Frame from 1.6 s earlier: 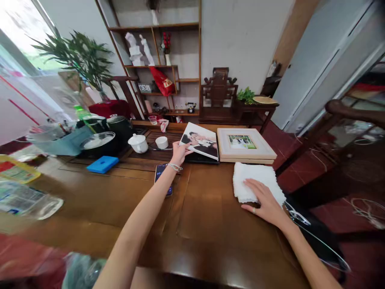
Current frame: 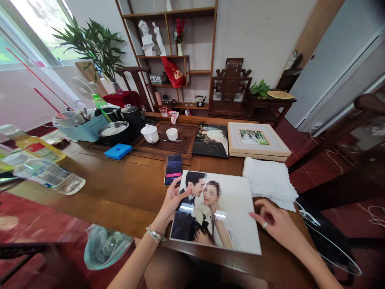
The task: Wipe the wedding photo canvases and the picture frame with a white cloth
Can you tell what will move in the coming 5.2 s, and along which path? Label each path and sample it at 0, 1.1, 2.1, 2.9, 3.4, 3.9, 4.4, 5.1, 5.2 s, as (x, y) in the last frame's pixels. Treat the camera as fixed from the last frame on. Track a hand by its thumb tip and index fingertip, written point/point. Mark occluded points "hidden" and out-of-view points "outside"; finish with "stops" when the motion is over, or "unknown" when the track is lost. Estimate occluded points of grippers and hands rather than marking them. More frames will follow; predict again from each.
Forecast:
white wedding photo canvas of a couple: (217, 210) (228, 192) stops
white cloth: (269, 181) (256, 179) (256, 179) (251, 204) (254, 180) (255, 177) (253, 184) (258, 189) (258, 179)
left hand: (192, 188)/(186, 177) (208, 174)/(205, 167) (210, 190)/(217, 178) (210, 191)/(214, 174) (210, 190)/(213, 176) (205, 186)/(211, 173) stops
right hand: (254, 212)/(255, 207) (255, 193)/(247, 177) (255, 194)/(245, 180) (253, 224)/(232, 197) (247, 194)/(236, 173) (247, 190)/(238, 170) (250, 200)/(235, 179) (256, 206)/(240, 182) (253, 194)/(242, 172)

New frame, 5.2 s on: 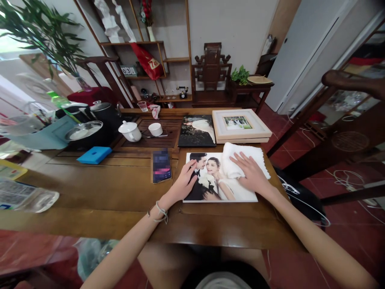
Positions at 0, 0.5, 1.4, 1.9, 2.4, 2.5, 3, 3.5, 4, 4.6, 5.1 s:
white cloth: (245, 162) (241, 176) (228, 160) (230, 176) (231, 184) (236, 172) (202, 155) (224, 196) (221, 171) (230, 159) (245, 175)
right hand: (242, 176)/(230, 158) (241, 193)/(224, 172) (219, 173)/(215, 155) (215, 191)/(214, 171) (224, 201)/(215, 181) (229, 185)/(221, 169) (198, 166)/(192, 155) (221, 220)/(206, 193) (212, 190)/(206, 169) (220, 173)/(213, 156) (240, 191)/(227, 172)

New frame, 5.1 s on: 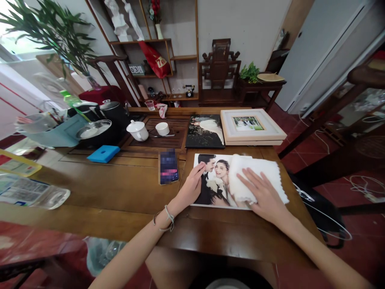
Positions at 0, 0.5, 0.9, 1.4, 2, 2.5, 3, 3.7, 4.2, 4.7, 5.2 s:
white cloth: (256, 180) (237, 206) (256, 169) (230, 201) (230, 163) (230, 179) (231, 201) (213, 157) (235, 208) (234, 173) (251, 162)
left hand: (200, 177)/(209, 166) (199, 176)/(208, 166) (200, 176)/(209, 166) (201, 177)/(209, 166) (200, 176)/(208, 166) (200, 177)/(208, 166) (201, 177)/(208, 166) (201, 176)/(210, 174) (201, 176)/(210, 168) stops
right hand: (251, 197)/(237, 176) (241, 234)/(216, 203) (247, 182)/(239, 163) (238, 226)/(211, 200) (218, 179)/(213, 161) (220, 200)/(212, 178) (226, 224)/(211, 197) (208, 169)/(201, 158) (235, 236)/(212, 206) (231, 193)/(214, 170) (246, 175)/(235, 155)

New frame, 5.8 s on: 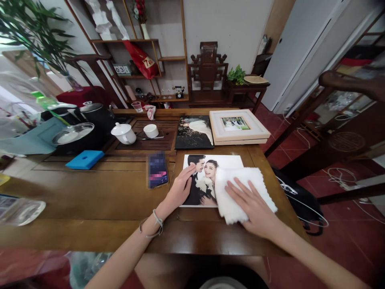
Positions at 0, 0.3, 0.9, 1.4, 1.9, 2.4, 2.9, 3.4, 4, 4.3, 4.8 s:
white cloth: (244, 193) (233, 162) (236, 160) (225, 191) (218, 173) (217, 188) (229, 175) (199, 158) (225, 192) (225, 179) (223, 187)
left hand: (191, 177)/(200, 169) (191, 177)/(199, 168) (191, 177)/(199, 169) (191, 177)/(199, 168) (191, 177)/(199, 168) (190, 176)/(198, 168) (192, 177)/(199, 171) (198, 183)/(199, 176) (196, 181)/(201, 170) stops
right hand: (246, 216)/(225, 188) (227, 178)/(218, 158) (230, 174)/(221, 156) (231, 214)/(208, 190) (208, 193)/(201, 171) (202, 206)/(200, 181) (222, 188)/(215, 170) (194, 171)/(187, 160) (225, 214)/(207, 189) (224, 198)/(209, 178) (224, 207)/(206, 185)

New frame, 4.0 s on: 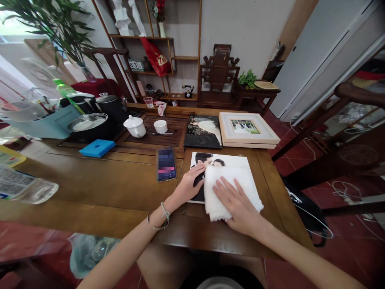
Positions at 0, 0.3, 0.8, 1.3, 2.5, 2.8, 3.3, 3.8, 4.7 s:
white cloth: (232, 192) (233, 180) (230, 188) (243, 168) (241, 188) (246, 165) (243, 183) (247, 183) (232, 184)
right hand: (230, 214)/(213, 188) (230, 198)/(217, 177) (230, 207)/(213, 184) (234, 182)/(227, 162) (236, 200)/(224, 184) (238, 175)/(228, 159) (236, 197)/(223, 177) (241, 199)/(225, 178) (228, 204)/(210, 181)

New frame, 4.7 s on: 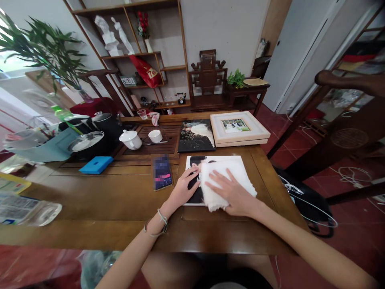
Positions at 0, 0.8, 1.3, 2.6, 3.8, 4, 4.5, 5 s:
white cloth: (227, 184) (222, 189) (232, 198) (230, 183) (216, 198) (223, 176) (206, 160) (223, 186)
right hand: (226, 204)/(206, 183) (226, 211)/(203, 190) (220, 220)/(209, 191) (222, 201)/(210, 180) (202, 217)/(194, 192) (215, 186)/(208, 172) (203, 169)/(195, 159) (228, 204)/(206, 188)

